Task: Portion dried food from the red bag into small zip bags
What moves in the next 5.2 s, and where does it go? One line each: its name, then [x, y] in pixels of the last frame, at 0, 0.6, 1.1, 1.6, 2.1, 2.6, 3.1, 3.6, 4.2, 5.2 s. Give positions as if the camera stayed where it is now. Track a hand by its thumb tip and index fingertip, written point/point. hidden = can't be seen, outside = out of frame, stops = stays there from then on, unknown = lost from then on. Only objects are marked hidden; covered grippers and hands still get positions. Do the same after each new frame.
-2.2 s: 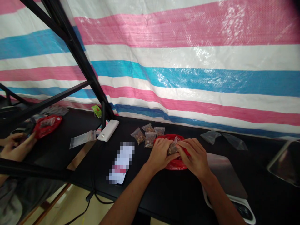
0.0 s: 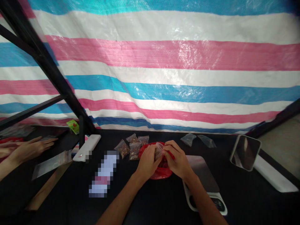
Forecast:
small clear zip bag of dried food: [159, 152] [157, 155] [169, 192] [170, 190] [160, 181] [156, 177] [154, 175] [153, 175] [155, 176] [191, 173]
left hand: [162, 153]/[159, 151] [162, 155]/[160, 155] [169, 196]/[171, 189] [169, 198]/[172, 188] [164, 186]/[164, 180] [160, 180]/[159, 179] [158, 178]/[157, 178] [158, 177]/[157, 176] [160, 179]/[159, 177] [197, 166]/[189, 156]
right hand: [165, 150]/[162, 152] [172, 153]/[172, 143] [215, 200]/[215, 176] [211, 196]/[210, 170] [214, 191]/[213, 171] [214, 192]/[211, 173] [214, 194]/[209, 173] [216, 193]/[214, 174] [217, 195]/[212, 176] [217, 189]/[213, 175]

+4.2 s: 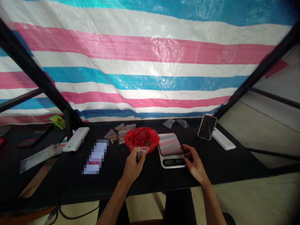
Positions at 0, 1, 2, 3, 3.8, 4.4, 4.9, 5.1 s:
small clear zip bag of dried food: [141, 153] [169, 147] [168, 147] [168, 135] [148, 136] [154, 150] [148, 156] [149, 156]
left hand: [144, 153]/[143, 152] [173, 140]/[167, 134] [134, 159]/[141, 150] [126, 159]/[131, 153] [124, 159]/[130, 157] [155, 163]/[151, 146] [149, 159]/[148, 148] [151, 160]/[151, 148]
right hand: [186, 158]/[183, 146] [186, 153]/[184, 145] [186, 152]/[187, 144] [165, 139]/[167, 128] [147, 139]/[142, 129] [152, 154]/[155, 143] [185, 158]/[188, 146] [183, 158]/[186, 145]

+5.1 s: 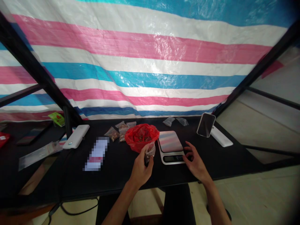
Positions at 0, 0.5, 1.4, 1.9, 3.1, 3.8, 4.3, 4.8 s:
small clear zip bag of dried food: [150, 153] [156, 148] [173, 141] [173, 141] [143, 125] [138, 132] stops
left hand: [152, 156]/[152, 145] [158, 152]/[157, 143] [165, 150]/[161, 140] [141, 152]/[147, 152] [143, 123]/[145, 123] [135, 129]/[137, 129] [135, 127]/[137, 131] [136, 129]/[139, 129]
right hand: [183, 155]/[186, 142] [183, 153]/[187, 142] [191, 138]/[187, 137] [204, 144]/[199, 143] [143, 126]/[142, 121] [141, 127]/[141, 128] [141, 127]/[141, 127] [141, 128]/[141, 130]

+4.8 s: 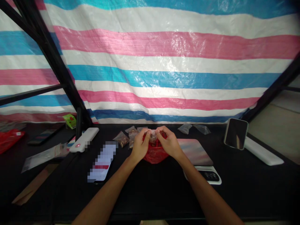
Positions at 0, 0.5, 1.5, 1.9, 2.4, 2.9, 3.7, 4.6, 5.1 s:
small clear zip bag of dried food: [153, 136] [153, 138] [154, 139] [144, 131] [133, 131] hidden hidden hidden hidden
small clear zip bag: [185, 128] [185, 128] [185, 128] [185, 128] [185, 128] [185, 128] [176, 120] [143, 132] [142, 133]
left hand: [150, 132]/[153, 133] [150, 132]/[152, 131] [152, 134]/[152, 137] [138, 126]/[138, 129] [131, 129]/[132, 127] [146, 134]/[150, 137] [151, 135]/[153, 129] [148, 132]/[143, 125] [148, 132]/[140, 132]
right hand: [156, 131]/[156, 133] [156, 132]/[157, 134] [154, 135]/[153, 137] [153, 135]/[151, 131] [163, 127]/[159, 128] [169, 126]/[165, 127] [177, 122]/[175, 117] [167, 152]/[160, 147] [160, 142]/[162, 138]

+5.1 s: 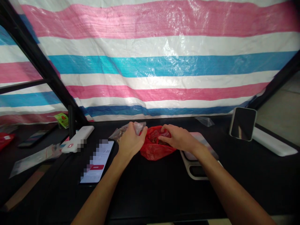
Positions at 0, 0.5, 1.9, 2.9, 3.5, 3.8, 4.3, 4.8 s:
small clear zip bag: [139, 128] hidden [150, 137] [142, 129] [143, 131] [144, 131] [144, 129] [148, 135]
red plastic bag of dried food: [157, 143] [157, 143] [160, 138] stops
right hand: [160, 137]/[162, 132] [167, 142]/[154, 140] [165, 140]/[156, 136] [162, 142]/[159, 140] [159, 141]/[156, 136] [160, 141]/[156, 136] [160, 135]/[156, 130] [155, 137]/[150, 130]

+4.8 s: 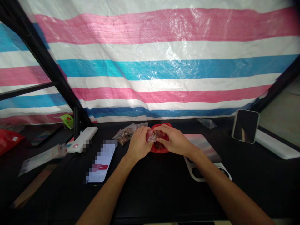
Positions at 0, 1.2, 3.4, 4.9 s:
small clear zip bag: [151, 136] [152, 137] [141, 131] hidden
left hand: [152, 138]/[152, 132] [156, 138]/[153, 134] [148, 139]/[143, 129] unknown
right hand: [158, 138]/[153, 131] [157, 136]/[151, 133] [164, 141]/[157, 138] [160, 142]/[156, 137]

